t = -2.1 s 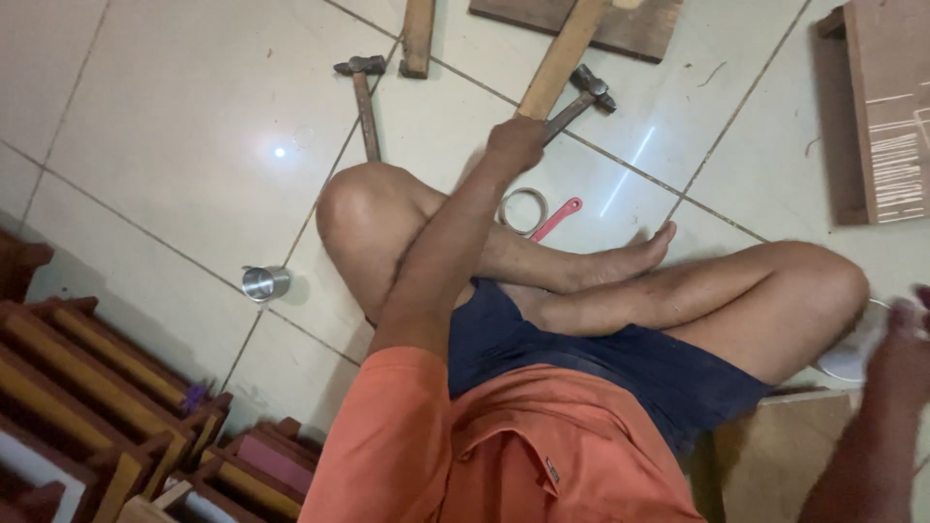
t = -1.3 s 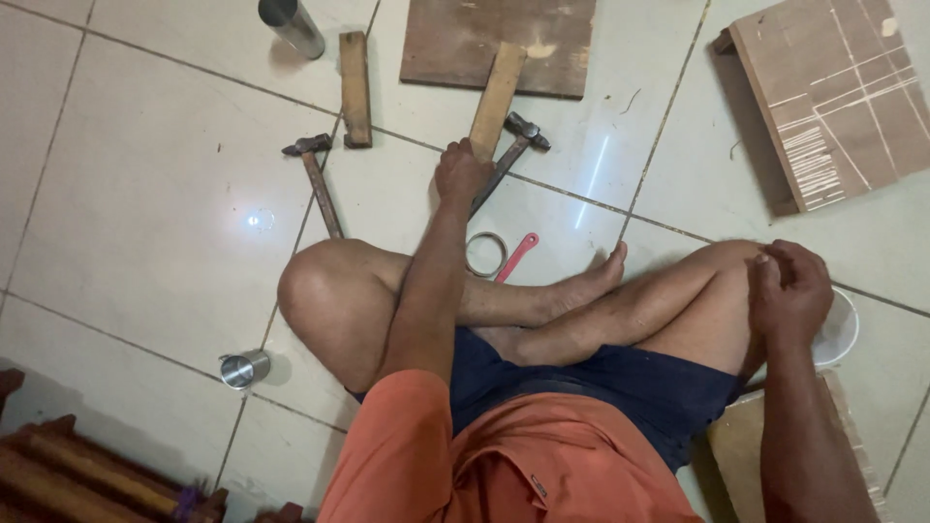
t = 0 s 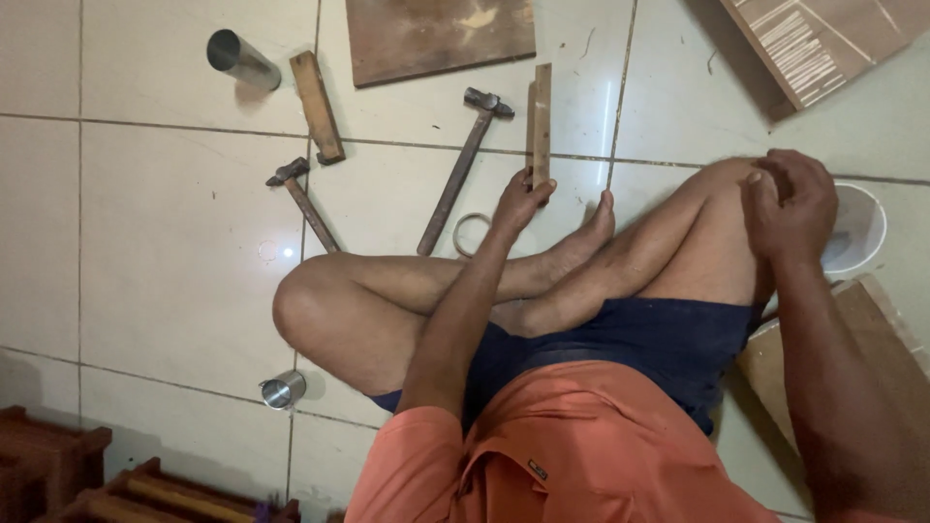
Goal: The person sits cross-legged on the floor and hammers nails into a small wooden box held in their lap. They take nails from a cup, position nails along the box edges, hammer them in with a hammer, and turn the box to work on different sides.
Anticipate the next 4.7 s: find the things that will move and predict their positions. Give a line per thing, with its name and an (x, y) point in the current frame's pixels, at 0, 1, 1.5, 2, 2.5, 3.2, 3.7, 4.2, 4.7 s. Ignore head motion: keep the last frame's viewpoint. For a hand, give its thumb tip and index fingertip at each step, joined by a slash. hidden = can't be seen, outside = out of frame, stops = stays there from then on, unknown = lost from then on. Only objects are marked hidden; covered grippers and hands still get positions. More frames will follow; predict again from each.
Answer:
brown plywood board: (440, 32) (440, 32) (440, 32) (440, 32) (440, 32) (440, 32) (440, 32) outside outside
left hand: (556, 176)/(535, 162) (560, 198)/(534, 191) (553, 191)/(534, 196) (555, 175)/(535, 185) (555, 157)/(539, 165) (510, 100)/(504, 107) (383, 66)/(349, 59) (363, 45)/(343, 37) (364, 87)/(365, 83)
right hand: (761, 182)/(762, 171) (771, 195)/(766, 177) (768, 185)/(764, 171) (768, 189)/(763, 173) (767, 183)/(763, 169) (737, 184)/(738, 170) (568, 41)/(573, 24) outside outside

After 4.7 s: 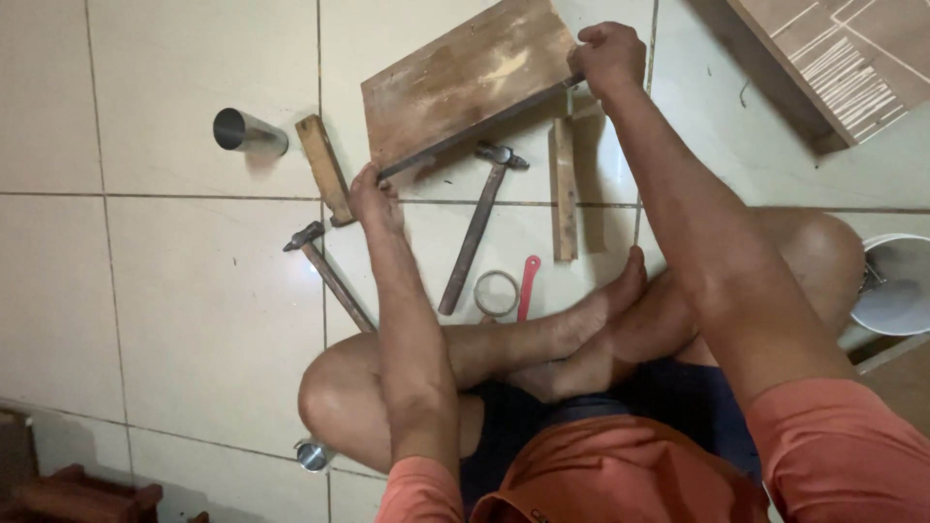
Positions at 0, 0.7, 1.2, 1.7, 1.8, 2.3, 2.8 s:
light wooden strip: (564, 189) (564, 189) (564, 189) (564, 189) (564, 189) (564, 189) (574, 239)
brown plywood board: (471, 84) (510, 126) (706, 157) (707, 161) (704, 163) (703, 165) (713, 187)
left hand: (373, 158)/(374, 154) (429, 171)/(415, 154) (559, 219)/(551, 187) (583, 216)/(567, 187) (583, 214)/(566, 185) (587, 220)/(576, 190) (589, 267)/(570, 238)
right hand: (563, 50)/(575, 22) (658, 98)/(655, 56) (825, 128)/(837, 80) (814, 110)/(836, 77) (810, 116)/(835, 79) (648, 181)/(641, 183) (653, 180)/(642, 177)

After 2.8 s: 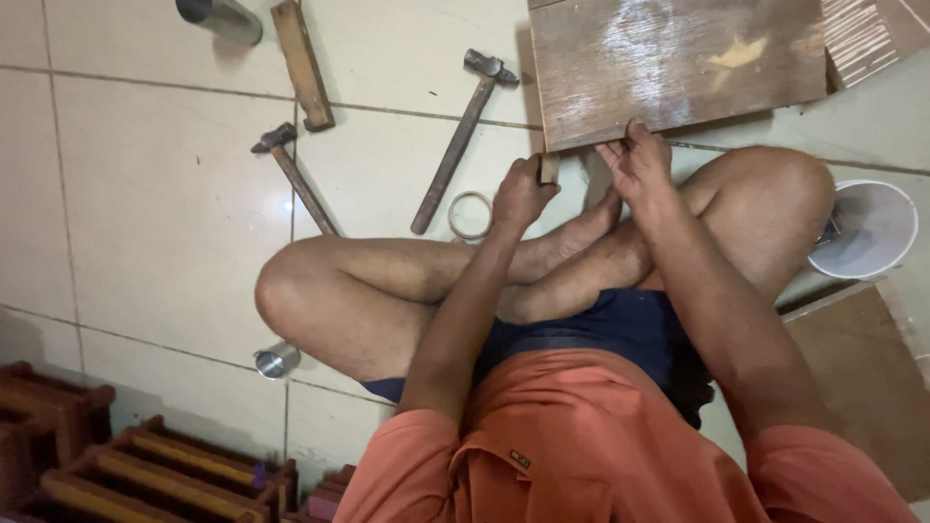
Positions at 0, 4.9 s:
left hand: (559, 190)/(544, 159) (549, 151)/(553, 134)

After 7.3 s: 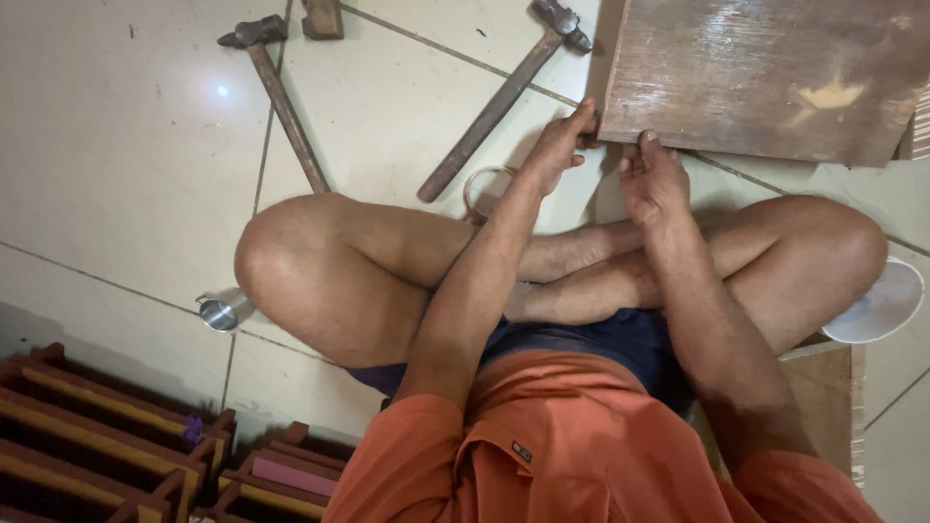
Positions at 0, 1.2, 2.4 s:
brown plywood board: (763, 62) (776, 55) (772, 35)
left hand: (591, 96)/(606, 123) (603, 47)/(607, 85) outside

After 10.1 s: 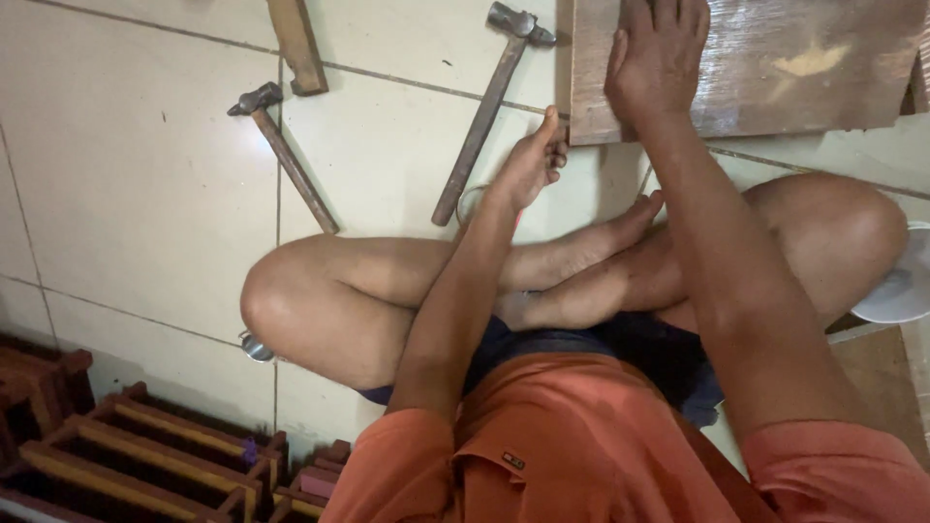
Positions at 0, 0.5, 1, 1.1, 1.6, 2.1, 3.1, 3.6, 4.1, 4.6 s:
brown plywood board: (741, 51) (730, 52) (728, 54) (725, 56) (731, 56) (731, 53) (730, 55) (735, 43) (744, 17) (744, 16)
left hand: (555, 104)/(572, 137) (558, 106)/(577, 138) (586, 123)/(589, 135) (586, 122)/(589, 134) (585, 124)/(585, 139) (585, 124)/(589, 134) (585, 123)/(590, 133) (585, 114)/(583, 118) outside outside

